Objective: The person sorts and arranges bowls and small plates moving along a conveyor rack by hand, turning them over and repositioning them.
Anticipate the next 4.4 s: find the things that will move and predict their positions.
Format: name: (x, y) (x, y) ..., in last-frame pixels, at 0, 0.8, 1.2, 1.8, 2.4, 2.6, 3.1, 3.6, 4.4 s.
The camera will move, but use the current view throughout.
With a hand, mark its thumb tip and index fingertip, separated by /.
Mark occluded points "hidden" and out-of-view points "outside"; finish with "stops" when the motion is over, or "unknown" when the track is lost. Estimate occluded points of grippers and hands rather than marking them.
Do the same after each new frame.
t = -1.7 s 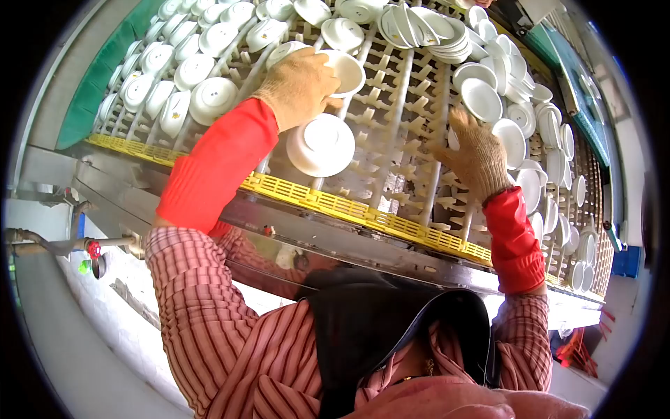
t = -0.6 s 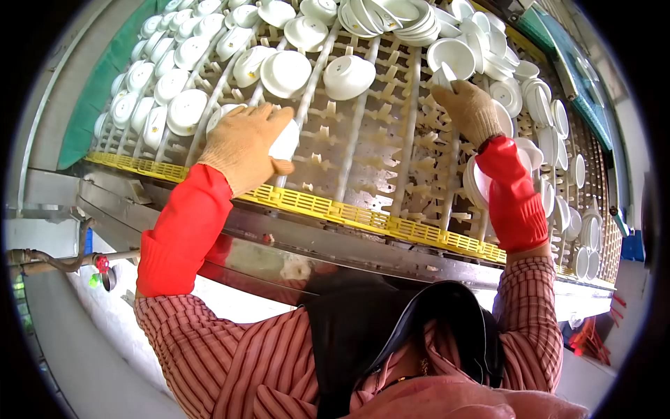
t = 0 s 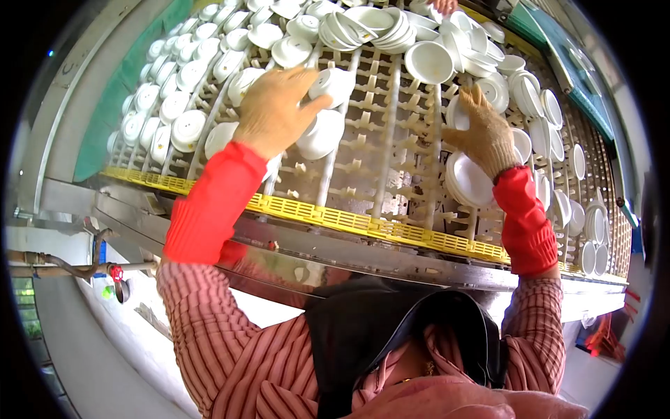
white bowl: (332, 87) (332, 87) (343, 84) (361, 80) (365, 50) hidden hidden hidden hidden
white bowl: (320, 133) (381, 159) (347, 177) stops
white bowl: (459, 113) (473, 129) (470, 96) (427, 110) stops
white bowl: hidden hidden (469, 139) (469, 139) (465, 135) (472, 138) (463, 119) (480, 143) (460, 131)
left hand: (326, 97)/(315, 75) (409, 122)/(387, 135) (402, 97)/(386, 84) (362, 43)/(355, 50) (383, 29)/(361, 29) (370, 40)/(347, 37) (334, 43)/(323, 39) (319, 42)/(298, 46) (371, 83)/(367, 49)
right hand: (448, 125)/(463, 85) (473, 125)/(475, 128) (480, 103)/(477, 71) (434, 164)/(439, 135) (452, 157)/(453, 133) (453, 153)/(462, 113) (458, 132)/(454, 130) (489, 141)/(481, 127) (482, 217)/(476, 177)

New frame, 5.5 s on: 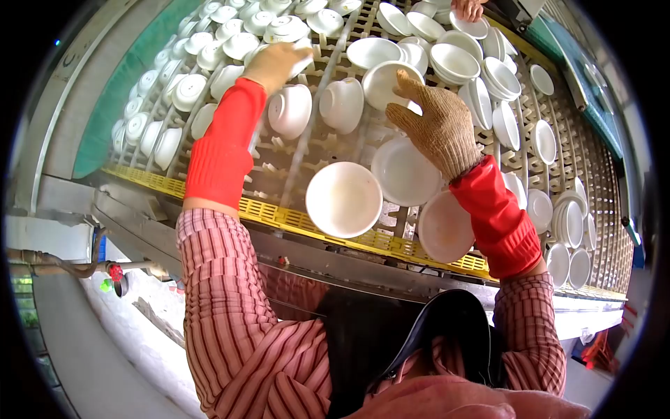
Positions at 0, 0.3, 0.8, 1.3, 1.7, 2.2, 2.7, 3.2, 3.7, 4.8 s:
white bowl: (343, 199) (343, 199) (343, 199) (343, 199) (343, 199) (343, 199) (348, 195) (321, 154) hidden hidden
white bowl: (393, 86) (389, 80) (408, 67) (400, 79) (429, 136) (476, 145) (403, 103) stops
white bowl: (406, 170) (406, 170) (406, 170) (406, 170) (406, 170) (406, 170) (406, 170) (406, 170) (343, 171) (340, 158)
white bowl: (448, 225) (448, 225) (448, 225) (448, 225) (448, 225) (448, 225) (448, 225) (448, 225) (448, 225) (481, 247)
white bowl: hidden hidden hidden hidden (471, 121) (471, 121) (467, 130) (463, 128) (496, 158) hidden
left hand: (297, 60)/(300, 50) (292, 33)/(279, 39) (365, 54)/(351, 40) (344, 29)/(338, 34) (335, 48)/(307, 32) (329, 49)/(303, 39) (377, 229)/(346, 202) (324, 151)/(303, 135) (347, 156)/(344, 144) (443, 186)/(459, 170)
right hand: (389, 113)/(400, 81) (372, 110)/(382, 71) (394, 94)/(403, 87) (394, 103)/(409, 103) (443, 135)/(433, 122) (484, 148)/(482, 137) (451, 150)/(455, 120) (469, 155)/(460, 134) (495, 141)/(487, 136) (509, 221)/(531, 165)

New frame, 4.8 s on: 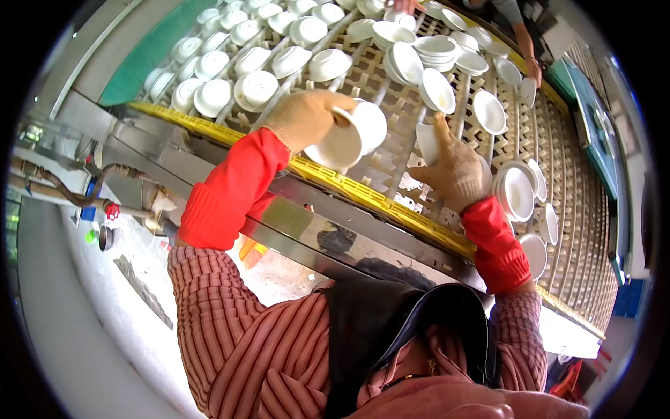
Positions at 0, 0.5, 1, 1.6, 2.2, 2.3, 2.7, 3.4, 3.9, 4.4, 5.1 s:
white bowl: (335, 139) (373, 129) (382, 118) (382, 118) hidden hidden hidden hidden hidden hidden hidden
white bowl: (427, 144) (459, 136) (435, 81) (435, 81) hidden hidden hidden hidden hidden hidden hidden
white bowl: (437, 90) (437, 90) (437, 90) (445, 92) (438, 73) (438, 73) (438, 73) (438, 73) (438, 73) hidden hidden
white bowl: (404, 63) (404, 63) (404, 63) (404, 52) (408, 157) (403, 96) (389, 35) (389, 35) (389, 35) hidden hidden
white bowl: hidden hidden hidden (505, 138) (498, 133) (496, 132) (501, 126) (467, 89) (467, 89) hidden hidden
white bowl: hidden hidden hidden hidden (454, 202) (454, 202) (454, 202) (467, 180) (466, 133) (472, 141) (480, 153)
white bowl: hidden hidden hidden hidden hidden hidden (522, 196) (522, 196) (524, 193) (544, 141) (499, 129)
left hand: (329, 110)/(351, 102) (384, 108)/(371, 99) (338, 89)/(329, 85) (412, 74)/(396, 66) (447, 148)/(430, 128) (423, 106)/(424, 65) (423, 49)/(406, 49) (473, 216)/(465, 201) (489, 184)/(503, 160) (482, 104)/(479, 83) (496, 243)/(500, 239)
right hand: (419, 165)/(444, 113) (470, 130)/(474, 101) (423, 128)/(403, 103) (452, 100)/(449, 102) (476, 121)/(481, 101) (489, 148)/(497, 128) (491, 148)/(500, 144) (496, 122)/(496, 106) (515, 220)/(521, 191) (563, 146)/(551, 129) (538, 178)/(536, 158)

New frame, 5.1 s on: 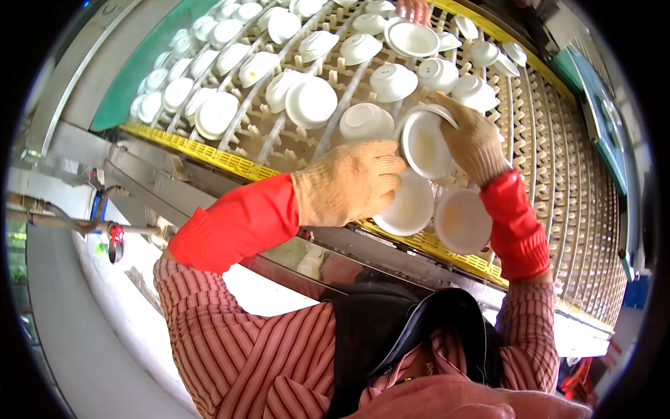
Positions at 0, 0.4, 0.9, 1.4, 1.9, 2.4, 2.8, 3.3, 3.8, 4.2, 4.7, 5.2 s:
white bowl: (404, 202) (328, 162) (253, 127) (257, 124) (257, 124) (257, 124) hidden hidden hidden hidden hidden hidden
white bowl: (429, 144) (497, 139) (488, 111) hidden hidden hidden hidden hidden hidden hidden hidden hidden
white bowl: hidden hidden (464, 174) (464, 174) (477, 167) (430, 108) hidden hidden hidden hidden hidden hidden
white bowl: hidden hidden hidden (508, 143) (509, 135) (481, 152) hidden hidden hidden hidden hidden hidden
white bowl: hidden hidden hidden (515, 206) (515, 206) (515, 206) (523, 201) (514, 161) (505, 160) stops
left hand: (373, 202)/(380, 197) (337, 144)/(336, 140) (268, 98)/(252, 103) (407, 132)/(394, 104) (480, 182)/(477, 179) (439, 105)/(423, 90) (515, 121)/(497, 94) (504, 145)/(476, 131) (486, 111)/(474, 81) (491, 145)/(474, 115) (485, 101)/(455, 75) (450, 57)/(421, 47)
right hand: (446, 119)/(437, 95) (495, 169)/(491, 137) (488, 96)/(493, 56) (495, 144)/(504, 113) (492, 158)/(502, 155) (514, 160)/(506, 148) (519, 229)/(524, 207) (552, 170)/(528, 164) (535, 255)/(540, 233) (551, 282)/(555, 262) (555, 280)/(555, 263) (559, 283)/(558, 266)

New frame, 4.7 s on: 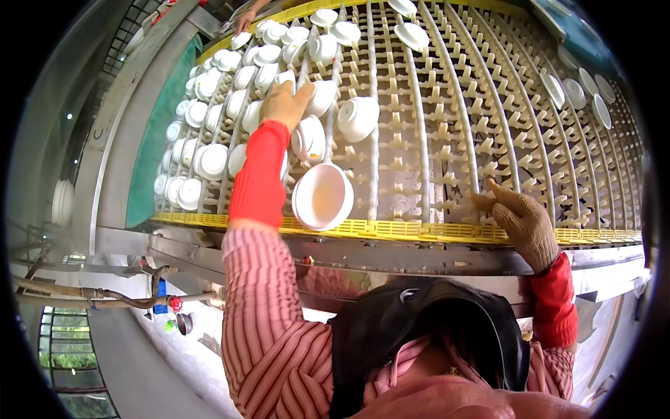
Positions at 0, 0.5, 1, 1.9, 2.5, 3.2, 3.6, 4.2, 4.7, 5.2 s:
white bowl: (322, 196) (322, 196) (322, 196) (449, 220) (434, 184) (411, 91) hidden hidden hidden hidden
white bowl: hidden hidden hidden hidden hidden (481, 186) (465, 179) (462, 183) (472, 177) (455, 145)
white bowl: hidden hidden hidden hidden hidden hidden (608, 115) (599, 105) (599, 120) (554, 85)
left hand: (311, 87)/(291, 84) (287, 71)/(272, 78) (326, 179)/(318, 155) (408, 142)/(402, 141) (341, 145)/(318, 126) (472, 223)/(470, 179) (464, 212)/(453, 171) (443, 138)/(409, 114) (483, 196)/(478, 143) (463, 153)/(462, 117)
right hand: (499, 207)/(494, 184) (509, 208)/(504, 186) (513, 212)/(507, 190) (484, 243)/(483, 178) (440, 217)/(455, 188) (443, 73)/(419, 93) (538, 99)/(547, 82) (590, 106)/(594, 110) (600, 101)/(599, 116) (574, 73)/(556, 73)

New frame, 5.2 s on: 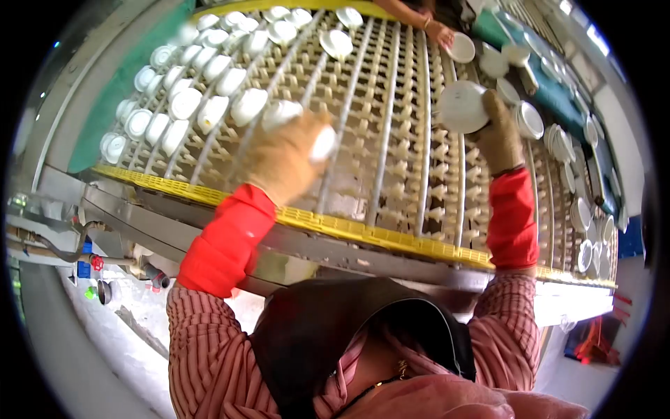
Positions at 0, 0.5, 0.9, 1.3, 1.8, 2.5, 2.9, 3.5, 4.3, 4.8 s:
white bowl: (320, 142) (322, 153) (324, 150) (319, 152) (311, 155) stops
white bowl: (463, 107) (370, 102) stops
left hand: (319, 149)/(326, 117) (321, 167)/(316, 135) (334, 165)/(326, 133) (389, 170)/(371, 140) (417, 179)/(406, 156) (442, 173)/(419, 163) (516, 231)/(510, 209) (486, 188)/(479, 175) (493, 176)/(481, 172) (476, 178)/(462, 173)
right hand: (486, 96)/(467, 95) (500, 188)/(494, 180) (526, 253)/(526, 247) (576, 271)/(589, 274) (591, 281)/(603, 283) (587, 218)/(591, 213) (505, 239)/(506, 215) (511, 168)/(498, 170) (477, 205)/(497, 164) (472, 204)/(488, 168)

